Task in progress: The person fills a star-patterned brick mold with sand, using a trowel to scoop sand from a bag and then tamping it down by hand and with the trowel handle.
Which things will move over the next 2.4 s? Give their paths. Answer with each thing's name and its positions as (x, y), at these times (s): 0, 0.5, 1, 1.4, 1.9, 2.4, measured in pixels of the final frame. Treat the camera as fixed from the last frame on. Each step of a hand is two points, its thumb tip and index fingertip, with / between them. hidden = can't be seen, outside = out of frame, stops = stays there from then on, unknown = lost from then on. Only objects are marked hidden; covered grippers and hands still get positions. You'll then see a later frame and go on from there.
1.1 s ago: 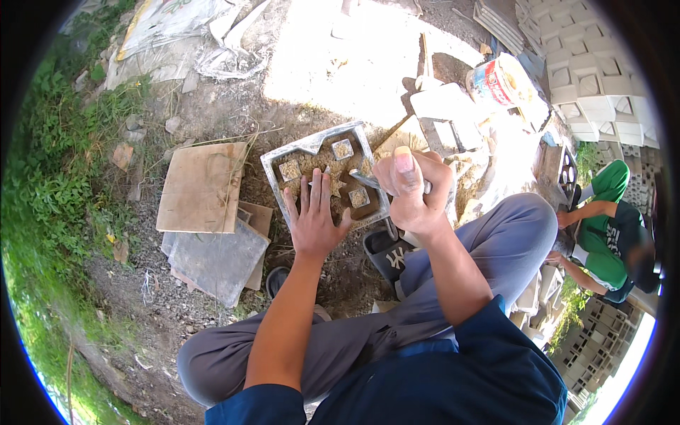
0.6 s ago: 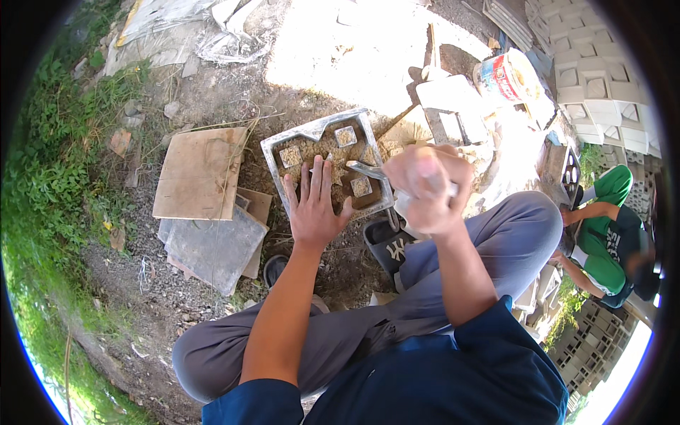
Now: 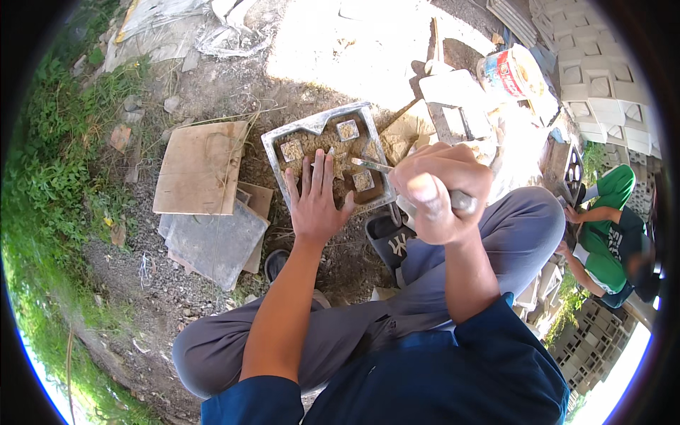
metal trowel with flat rectangular head: (387, 171) (379, 169) (436, 148) (406, 137) (427, 137) (411, 125)
left hand: (349, 196)/(327, 156) (345, 196)/(323, 159) (343, 195)/(322, 158) (344, 196)/(323, 160) (321, 171)/(309, 146) (314, 125)/(311, 118)
right hand: (392, 179)/(403, 200) (389, 124)/(391, 161) (533, 114)/(511, 156) (487, 95)/(463, 125) (562, 116)/(543, 145) (539, 116)/(522, 140)

